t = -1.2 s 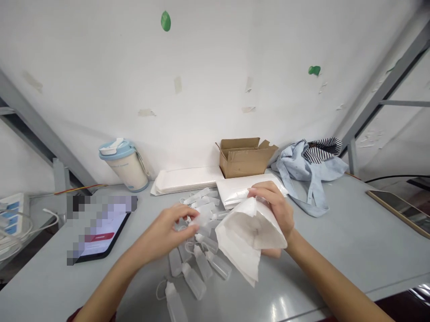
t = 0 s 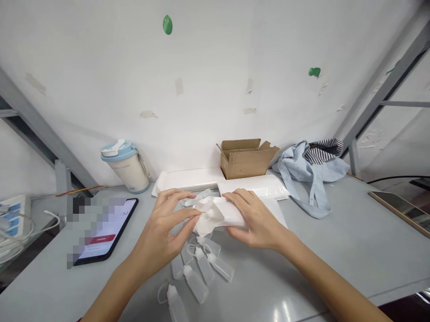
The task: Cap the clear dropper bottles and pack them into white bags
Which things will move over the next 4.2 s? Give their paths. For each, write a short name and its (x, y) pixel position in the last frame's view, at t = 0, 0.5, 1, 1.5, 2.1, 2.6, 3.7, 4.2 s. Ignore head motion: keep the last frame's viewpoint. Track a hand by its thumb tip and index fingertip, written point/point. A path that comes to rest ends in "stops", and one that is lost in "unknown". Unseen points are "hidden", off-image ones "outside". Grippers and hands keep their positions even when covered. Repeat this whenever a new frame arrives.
white packaging bag: (230, 214) (233, 225) (229, 222) (225, 228) (223, 237) (216, 245) (220, 234) (211, 218)
left hand: (195, 215)/(202, 217) (203, 223)/(214, 230) (203, 224)/(206, 227) (202, 220)/(205, 226) (205, 233)/(205, 239) (202, 230)/(198, 239) (197, 230)/(188, 232) (193, 218)/(195, 220)
right hand: (229, 226)/(222, 200) (223, 238)/(212, 213) (225, 233)/(216, 209) (223, 240)/(212, 216) (223, 250)/(207, 224) (216, 267)/(205, 219) (219, 246)/(208, 220) (217, 233)/(208, 210)

